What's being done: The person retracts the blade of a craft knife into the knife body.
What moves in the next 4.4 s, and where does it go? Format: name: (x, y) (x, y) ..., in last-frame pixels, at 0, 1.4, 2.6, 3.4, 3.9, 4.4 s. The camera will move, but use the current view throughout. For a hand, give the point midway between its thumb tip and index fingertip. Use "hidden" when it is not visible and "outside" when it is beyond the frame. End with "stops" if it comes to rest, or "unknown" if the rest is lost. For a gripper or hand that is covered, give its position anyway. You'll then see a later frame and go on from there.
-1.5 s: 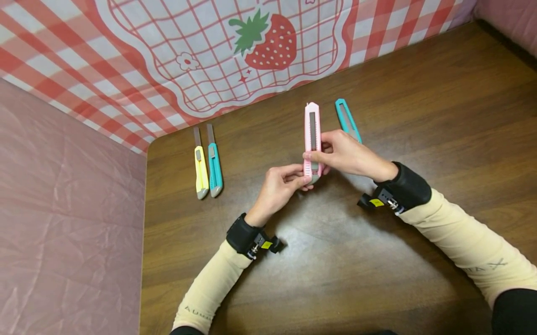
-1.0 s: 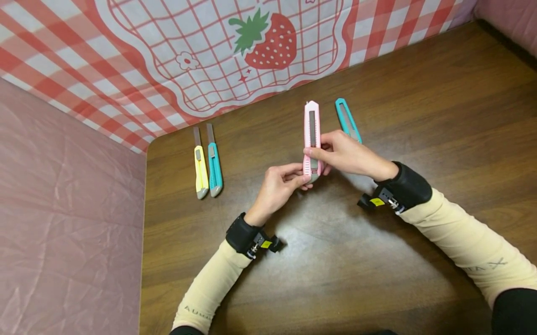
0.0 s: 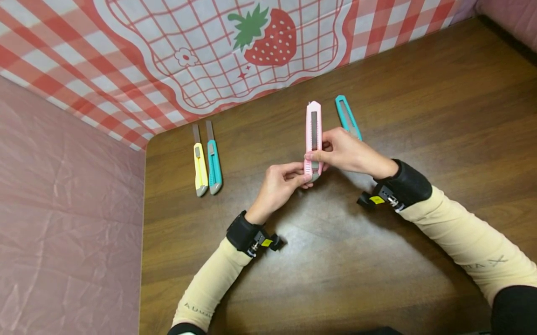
pink craft knife: (314, 140) (312, 141) (311, 140) (322, 128) (324, 131) (324, 133)
teal craft knife: (348, 119) (348, 119) (348, 119) (348, 119) (348, 119) (326, 108)
right hand: (313, 158) (313, 158) (317, 146) (329, 131) (332, 131) (333, 132)

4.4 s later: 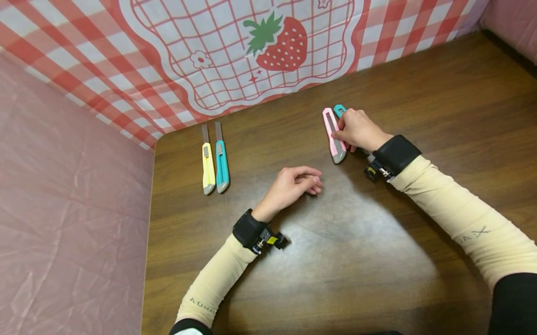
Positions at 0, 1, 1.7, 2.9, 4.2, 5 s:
pink craft knife: (333, 136) (335, 136) (334, 124) stops
teal craft knife: (222, 165) (222, 165) (222, 165) (223, 164) (229, 159) (238, 154)
left hand: (324, 178) (325, 179) (325, 180) (228, 158) (236, 168) (246, 163)
right hand: (340, 136) (342, 135) (344, 130) (329, 144) (327, 148) (327, 151)

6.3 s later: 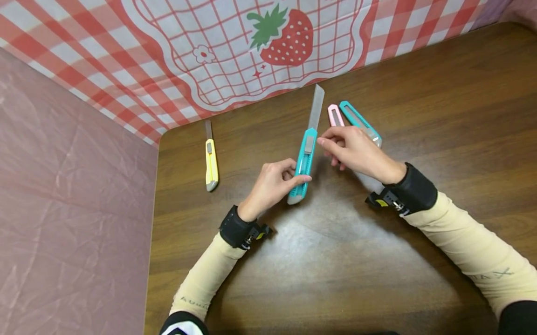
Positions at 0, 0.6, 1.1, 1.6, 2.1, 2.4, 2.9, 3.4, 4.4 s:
teal craft knife: (305, 161) (312, 165) (314, 165) (317, 163) (323, 154) (325, 152) (325, 153) (327, 154) (330, 157)
left hand: (309, 178) (317, 181) (318, 181) (322, 182) (326, 189) (326, 189) (327, 189) (328, 190) (333, 195)
right hand: (323, 145) (324, 149) (325, 149) (327, 147) (332, 139) stops

